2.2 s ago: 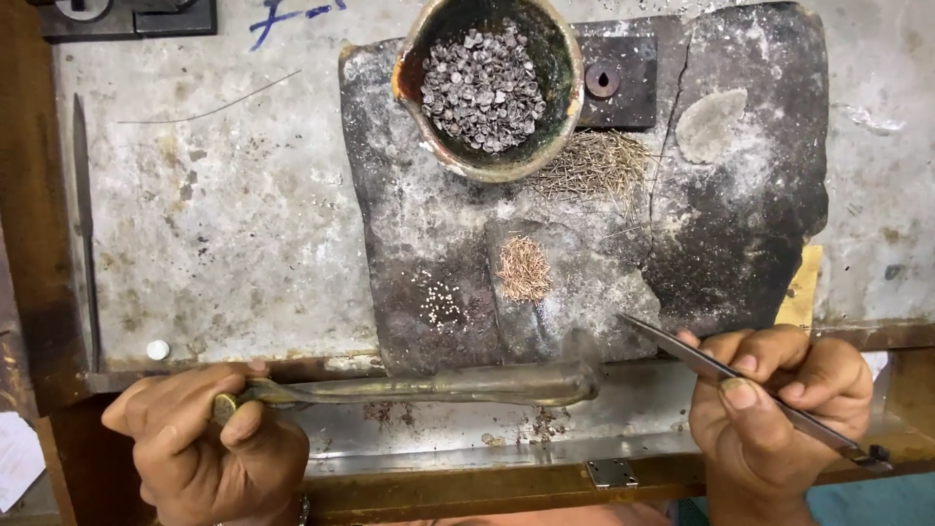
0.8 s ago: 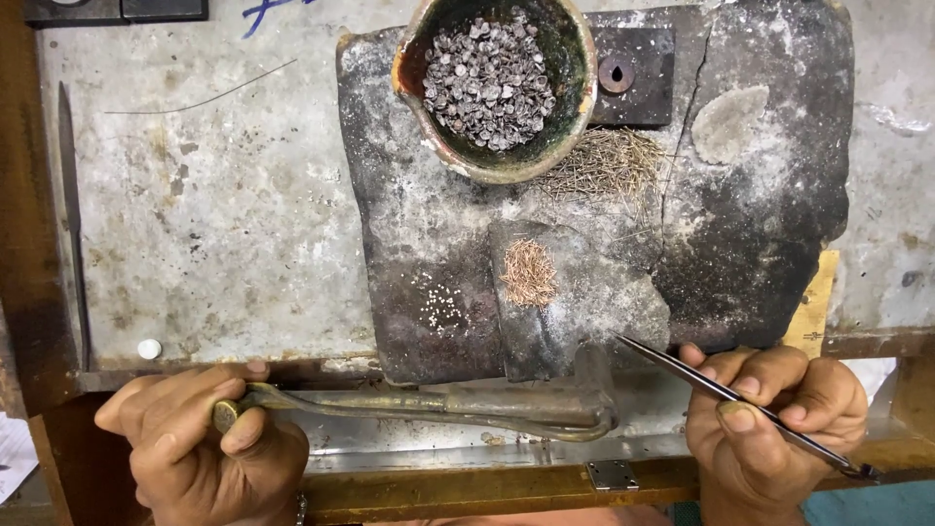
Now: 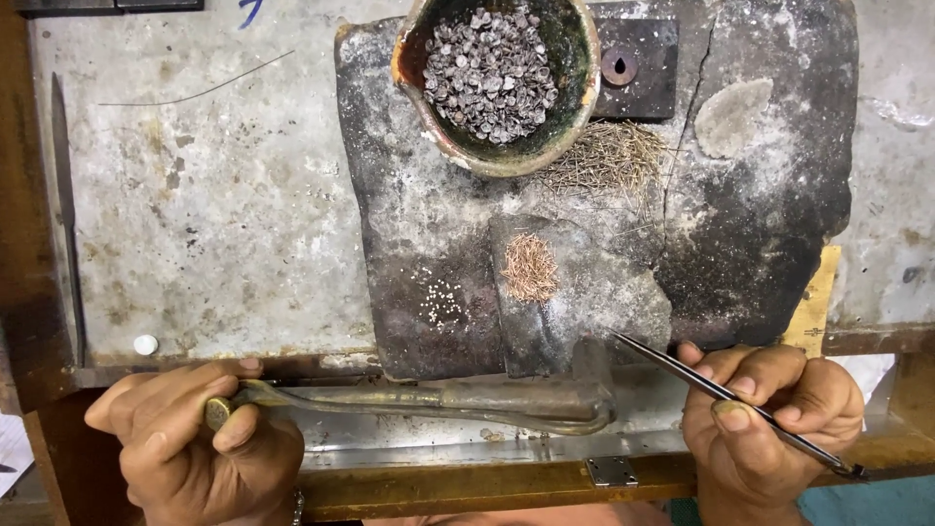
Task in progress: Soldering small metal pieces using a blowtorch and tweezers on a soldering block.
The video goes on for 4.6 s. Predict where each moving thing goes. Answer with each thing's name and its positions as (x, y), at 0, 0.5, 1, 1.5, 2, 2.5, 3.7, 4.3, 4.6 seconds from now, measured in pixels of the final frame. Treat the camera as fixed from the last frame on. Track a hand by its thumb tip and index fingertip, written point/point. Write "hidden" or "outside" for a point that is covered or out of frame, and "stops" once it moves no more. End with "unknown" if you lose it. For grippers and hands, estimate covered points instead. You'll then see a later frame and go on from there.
brass blowtorch: (421, 400) (423, 404) (423, 403) (423, 404) (422, 403) (421, 404) (377, 368) (348, 370) (329, 355)
long steel tweezers: (735, 402) (736, 404) (731, 402) (730, 401) (729, 400) (730, 400) (651, 472) (738, 427) (717, 435)
left hand: (219, 398)/(218, 387) (219, 394)/(221, 389) (220, 397)/(219, 386) (225, 400)/(218, 391) (225, 396)/(219, 388) (225, 399)/(219, 389) (180, 424)/(176, 412) (132, 444)/(135, 418) (105, 443)/(114, 426)
right hand: (727, 411)/(782, 420) (728, 414)/(783, 425) (724, 415)/(780, 425) (724, 415)/(781, 425) (724, 413)/(781, 424) (722, 415)/(781, 423) (611, 464)/(661, 482) (699, 427)/(771, 441) (682, 431)/(738, 436)

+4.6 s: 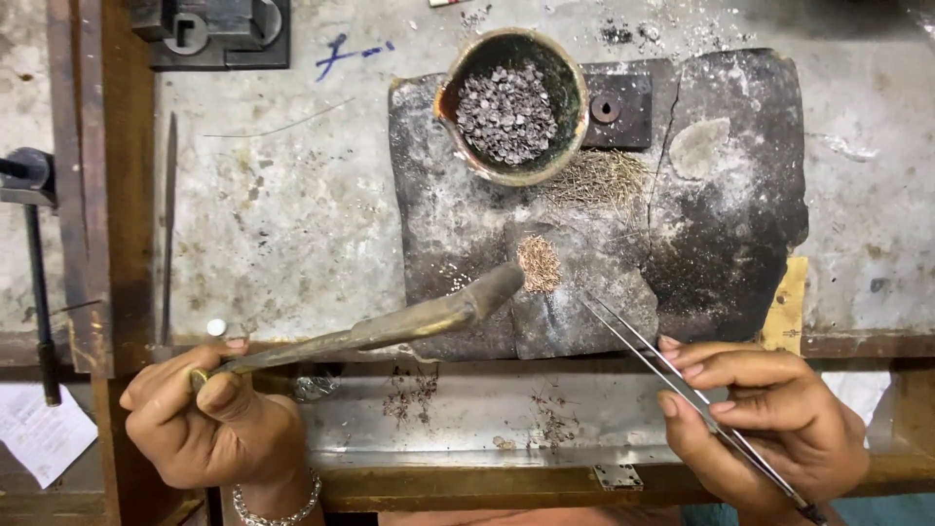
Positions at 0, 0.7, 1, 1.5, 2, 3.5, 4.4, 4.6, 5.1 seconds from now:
brass blowtorch: (373, 333) (326, 319) (331, 317) (331, 319) (334, 321) (345, 314) (355, 313) (349, 314) (346, 320)
long steel tweezers: (701, 408) (746, 99) (743, 66) (723, 92) (733, 104) (745, 117) (772, 246) (753, 112) (726, 60)
left hand: (207, 380)/(204, 378) (152, 386)/(166, 380) (158, 383)/(166, 379) (161, 384)/(168, 377) (165, 382)/(170, 379) (183, 376)/(184, 372) (194, 371)/(190, 369) (188, 372)/(187, 368) (180, 376)/(180, 371)
right hand: (674, 410)/(716, 403) (634, 90)/(717, 80) (625, 67)/(702, 77) (610, 85)/(685, 95) (623, 91)/(705, 104) (637, 101)/(735, 119) (740, 278)/(756, 239) (655, 106)/(758, 77) (595, 54)/(677, 58)

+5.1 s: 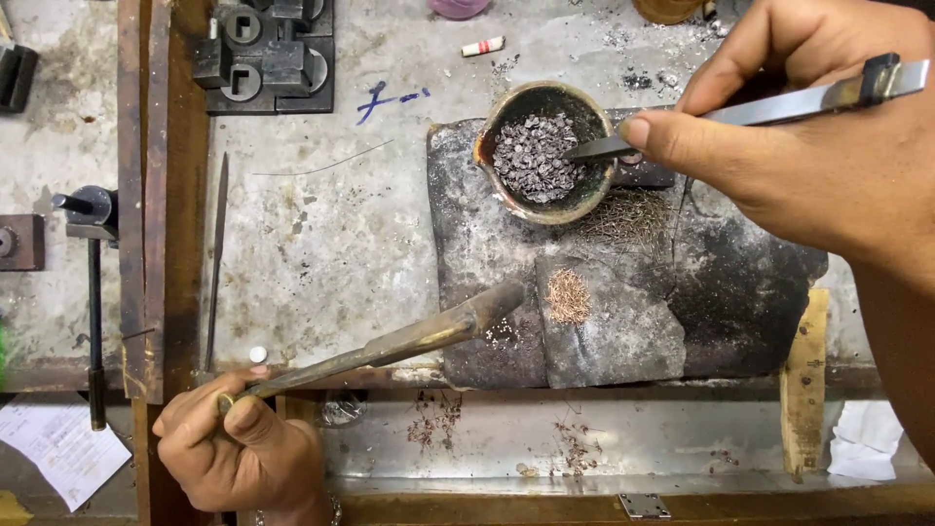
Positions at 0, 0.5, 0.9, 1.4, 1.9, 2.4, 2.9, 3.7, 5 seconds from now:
brass blowtorch: (383, 348) (386, 349) (406, 365) (415, 347) (407, 350) (404, 345) (432, 368) (437, 378) (452, 390)
long steel tweezers: (748, 114) (771, 152) (784, 391) (798, 258) (755, 138) (780, 178) (771, 439) (712, 424) (722, 437)
left hand: (234, 402)/(229, 397) (236, 405)/(230, 398) (262, 403)/(248, 397) (274, 392)/(257, 387) (261, 396)/(246, 390) (258, 396)/(243, 389) (289, 397)/(271, 391) (297, 395)/(278, 387) (316, 396)/(297, 389)
right hand: (624, 105)/(702, 111) (682, 129)/(784, 130) (750, 400)/(810, 391) (746, 265)/(742, 240) (625, 117)/(709, 132) (698, 167)/(804, 152) (705, 428)/(763, 423) (689, 445)/(728, 434) (714, 473)/(755, 449)

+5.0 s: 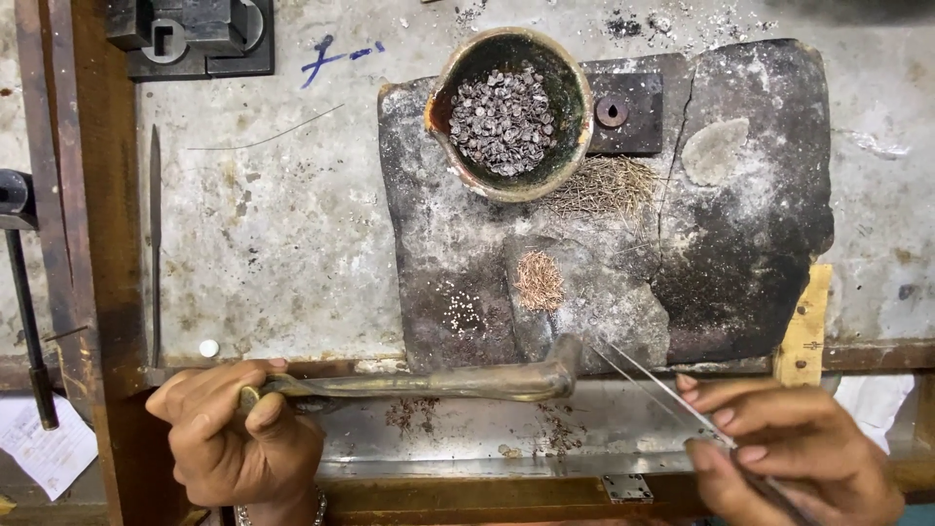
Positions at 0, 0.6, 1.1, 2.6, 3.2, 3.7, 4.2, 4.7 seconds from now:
long steel tweezers: (709, 431) (755, 427) (754, 430) (727, 437) (729, 442) (727, 444) (727, 443) (742, 421)
right hand: (699, 466)/(743, 447) (728, 436)/(781, 442) (726, 429)/(775, 448) (707, 440)/(748, 459) (705, 440)/(748, 458) (702, 440)/(743, 456) (705, 438)/(747, 453) (729, 414)/(769, 416)

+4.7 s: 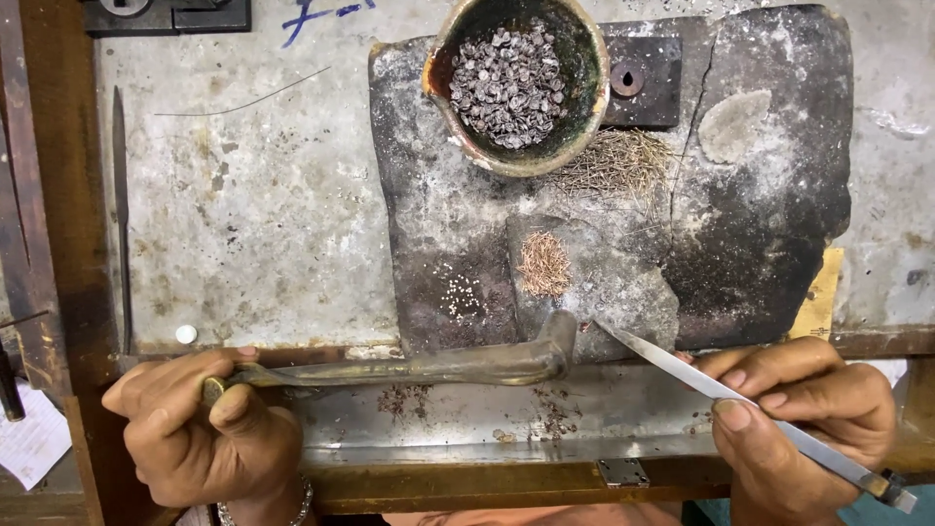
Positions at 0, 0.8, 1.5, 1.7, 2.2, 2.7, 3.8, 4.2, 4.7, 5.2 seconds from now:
brass blowtorch: (405, 371) (409, 377) (424, 380) (425, 380) (424, 379) (426, 380) (404, 373) stops
long steel tweezers: (748, 409) (751, 428) (730, 425) (730, 430) (730, 429) (730, 430) (723, 427) (723, 430) (755, 429) (746, 394)
tiny metal piece: (584, 324) (584, 324) (584, 324) (584, 324) (584, 324) (584, 324) (584, 324) (584, 324) (587, 301) (590, 279)
left hand: (227, 394)/(210, 382) (232, 398)/(213, 387) (254, 394)/(244, 373) (253, 395)/(244, 371) (255, 393)/(243, 371) (258, 395)/(242, 373) (231, 390)/(209, 380) (229, 390)/(212, 378) (223, 391)/(201, 381) (221, 392)/(199, 380)
right hand: (735, 402)/(776, 404) (723, 421)/(775, 439) (707, 428)/(760, 446) (708, 430)/(755, 443) (706, 429)/(753, 442) (704, 429)/(757, 444) (705, 430)/(756, 446) (709, 435)/(763, 443) (735, 437)/(804, 434) (714, 401)/(775, 405)

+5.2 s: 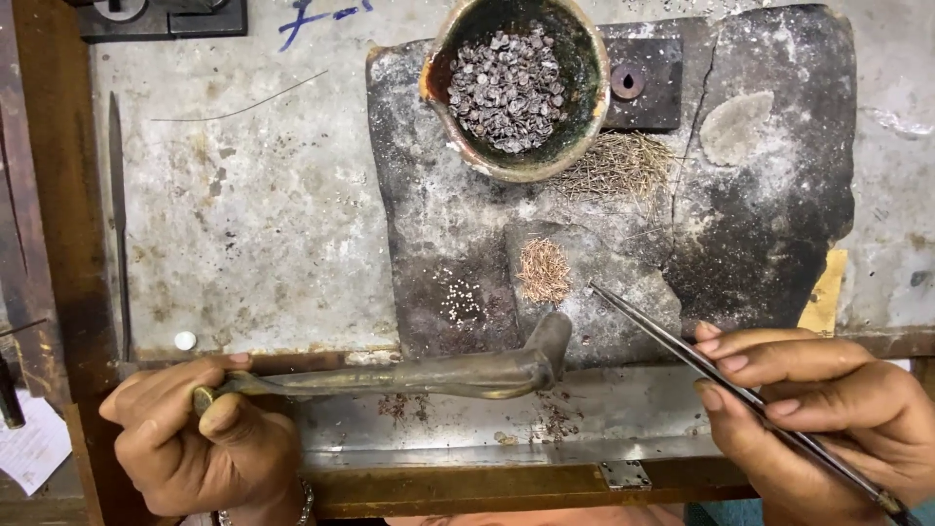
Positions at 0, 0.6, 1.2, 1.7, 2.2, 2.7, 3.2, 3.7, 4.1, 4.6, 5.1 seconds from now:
brass blowtorch: (397, 377) (402, 374) (403, 362) (405, 363) (418, 362) (414, 364) (421, 360) (419, 360) (421, 366) stops
long steel tweezers: (748, 400) (773, 372) (771, 322) (770, 291) (782, 416) (748, 416) (729, 411) (732, 407) (736, 412) (730, 414) (727, 419)
tiny metal piece: (590, 285) hidden hidden hidden hidden hidden hidden hidden hidden (582, 305) (582, 305)
left hand: (220, 403)/(198, 390) (225, 398)/(204, 394) (228, 399)/(208, 391) (233, 399)/(215, 390) (254, 398)/(238, 388) (242, 398)/(216, 391) (257, 391)/(238, 378) (253, 393)/(231, 381) (255, 394)/(238, 379) (256, 396)/(242, 378) (248, 394)/(234, 380)
right hand: (716, 407)/(777, 411) (743, 395)/(795, 374) unknown

